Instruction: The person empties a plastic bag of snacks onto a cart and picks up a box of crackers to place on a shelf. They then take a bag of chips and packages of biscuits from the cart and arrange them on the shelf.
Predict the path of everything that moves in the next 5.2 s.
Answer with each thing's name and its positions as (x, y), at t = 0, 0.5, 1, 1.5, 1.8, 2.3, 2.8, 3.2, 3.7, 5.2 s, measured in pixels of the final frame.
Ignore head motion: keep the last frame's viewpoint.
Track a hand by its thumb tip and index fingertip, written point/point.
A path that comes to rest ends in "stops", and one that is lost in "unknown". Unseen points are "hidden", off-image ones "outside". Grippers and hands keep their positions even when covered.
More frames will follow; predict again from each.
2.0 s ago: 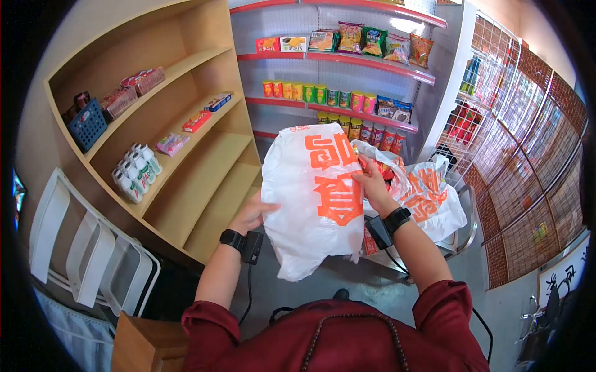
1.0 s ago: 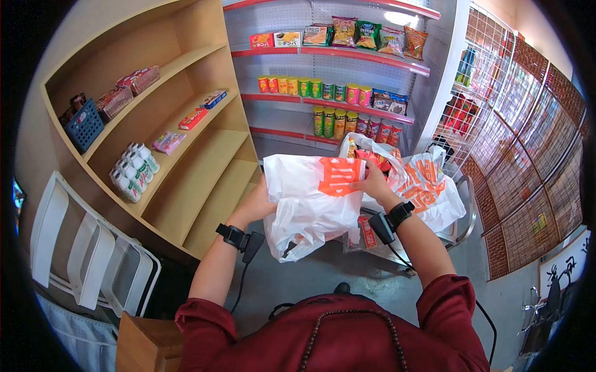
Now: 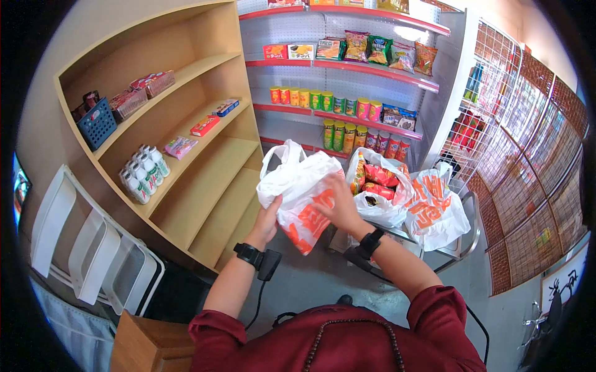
empty white plastic bag with orange print: (300, 193) (309, 228) (314, 224) (328, 203) (321, 211) (331, 211) (324, 188) (321, 186) (307, 204) (327, 247)
left hand: (280, 194)/(282, 185) (286, 191)/(307, 193) (306, 219)/(312, 204) (322, 216)/(309, 190) (320, 224)/(314, 197) (322, 235)/(316, 209) (308, 217)/(307, 203) (313, 221)/(309, 202) (295, 193)/(299, 188) (319, 258)/(318, 253)
right hand: (313, 212)/(321, 185) (320, 210)/(319, 184) (326, 220)/(319, 189) (327, 197)/(334, 183) (320, 210)/(328, 181) (331, 192)/(341, 176) (325, 203)/(342, 179) (323, 201)/(322, 191) (320, 231)/(314, 215) (329, 258)/(329, 250)

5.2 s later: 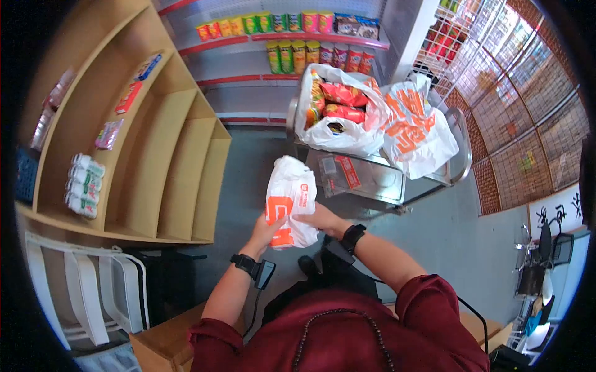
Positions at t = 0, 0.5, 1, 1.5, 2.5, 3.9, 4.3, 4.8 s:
empty white plastic bag with orange print: (291, 202) (303, 224) (328, 211) (378, 198) hidden hidden hidden hidden
red tomato chip bag: (344, 94) (344, 94) (344, 94) (344, 94) (344, 94) (339, 89) (339, 89) (328, 75)
left hand: (284, 218)/(282, 210) (297, 218)/(293, 210) (304, 200)/(306, 205) (291, 203)/(292, 207) (291, 207)/(290, 210) (324, 148)/(323, 145) (331, 144)/(321, 153) (320, 74)/(310, 67)
right hand: (296, 217)/(294, 204) (321, 246)/(314, 235) (345, 218)/(342, 216) (379, 205)/(380, 205) (374, 201)/(373, 203) (360, 94)/(356, 88) (350, 93)/(347, 77) (357, 79)/(346, 66)

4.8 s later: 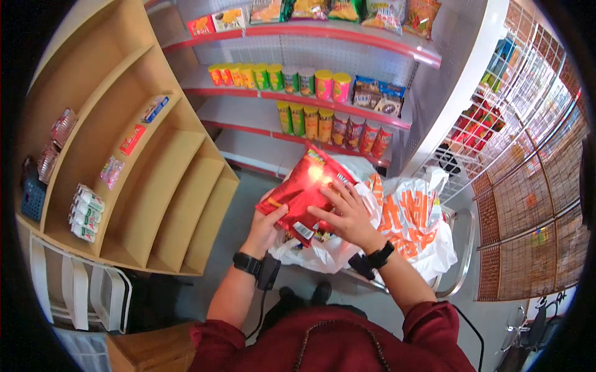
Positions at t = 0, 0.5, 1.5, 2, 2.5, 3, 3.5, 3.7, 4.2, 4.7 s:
red tomato chip bag: (305, 193) (281, 180) (202, 199) (209, 185) (203, 194) (195, 150) (209, 117) (214, 106) (225, 95) (215, 105)
left hand: (284, 206)/(281, 187) (259, 217)/(247, 196) (167, 195)/(182, 187) (187, 194)/(187, 183) (181, 199)/(183, 191) (172, 162)/(179, 160) (186, 128)/(190, 123) (191, 114)/(194, 110) (203, 101)/(205, 97) (194, 112)/(197, 107)
right hand: (330, 215)/(315, 204) (284, 206)/(296, 178) (203, 199)/(213, 184) (209, 203)/(218, 191) (199, 207)/(206, 192) (188, 156)/(195, 152) (198, 123)/(210, 119) (204, 111)/(215, 107) (216, 100)/(225, 97) (207, 112)/(218, 107)

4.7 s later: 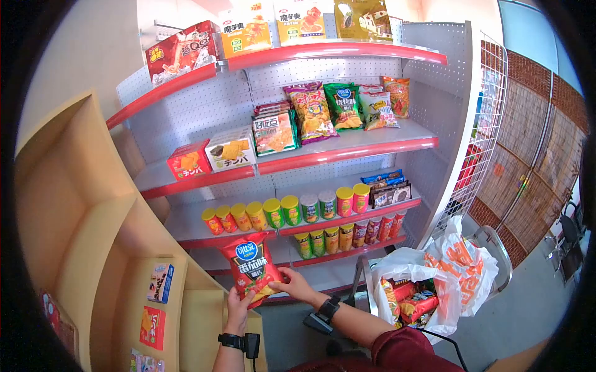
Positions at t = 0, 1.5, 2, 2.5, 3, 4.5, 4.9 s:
red tomato chip bag: (252, 267) (304, 200) (311, 191) (300, 193) (293, 189) (369, 113) (380, 115)
left hand: (253, 290)/(247, 281) (262, 255)/(264, 252) (274, 243)/(276, 241) (294, 220)/(293, 213) (287, 215)/(289, 209) (281, 197)/(284, 196) (266, 199)/(270, 197)
right hand: (270, 284)/(273, 272) (313, 222)/(318, 208) (318, 214)/(322, 202) (308, 220)/(315, 206) (301, 217)/(310, 201) (375, 133)/(380, 126) (387, 133)/(391, 127)

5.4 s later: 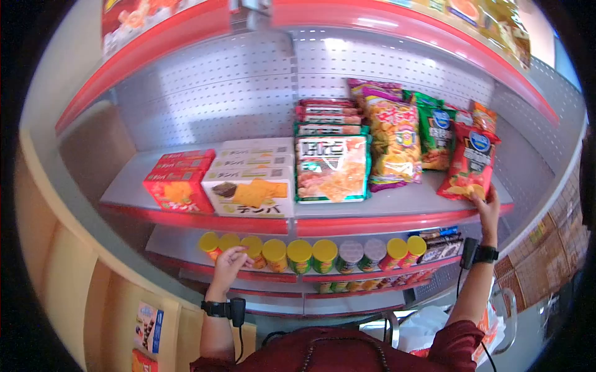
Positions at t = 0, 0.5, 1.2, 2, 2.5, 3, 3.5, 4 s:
red tomato chip bag: (470, 164) (487, 160) (516, 190) (467, 164) (460, 159) (465, 158) stops
row of red cracker boxes: (179, 182) (179, 182) (179, 182) (179, 182) (179, 182) (179, 182) (165, 180) (154, 181)
row of white cracker boxes: (251, 179) (251, 179) (251, 179) (251, 179) (251, 179) (251, 179) (214, 178) (189, 181)
left hand: (245, 255)/(246, 249) (220, 254)/(222, 249) (238, 244)/(239, 243) (249, 247)/(251, 242) (209, 245)/(210, 241) (182, 208)/(183, 141) (165, 200)/(171, 152) (155, 152)/(153, 147)
right hand: (475, 193)/(483, 180) (482, 190)/(487, 182) (508, 213)/(514, 210) (475, 192)/(482, 181) (475, 174)/(491, 162) (253, 201)/(241, 125) (216, 197)/(217, 145) (194, 199)/(201, 148)

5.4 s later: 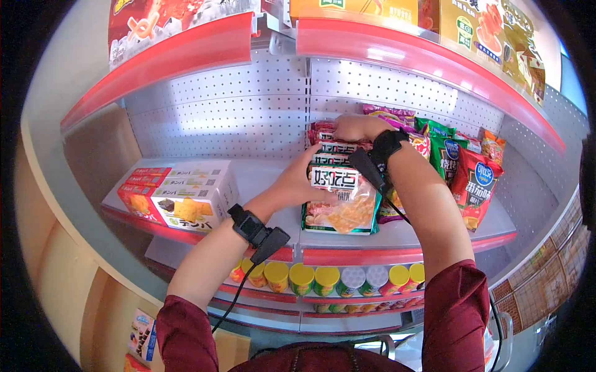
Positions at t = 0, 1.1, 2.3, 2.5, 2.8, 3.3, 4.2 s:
green biscuit packages: (342, 197) (261, 208) (255, 203) (247, 200) (236, 198) (213, 194) (216, 187)
dark red biscuit packages: (325, 134) (325, 134) (335, 174) (331, 177) (320, 194) (282, 198) (292, 195)
left hand: (335, 200)/(320, 145) (226, 191)/(219, 157) (243, 212)/(245, 162) (237, 209)/(241, 160) (225, 205)/(229, 160) (203, 200)/(206, 158) (274, 208)/(279, 156)
right hand: (332, 135)/(339, 133) (281, 211)/(272, 160) (333, 175)/(316, 142) (330, 183)/(306, 142) (317, 198)/(295, 150) (266, 202)/(267, 158) (389, 138)/(388, 116)

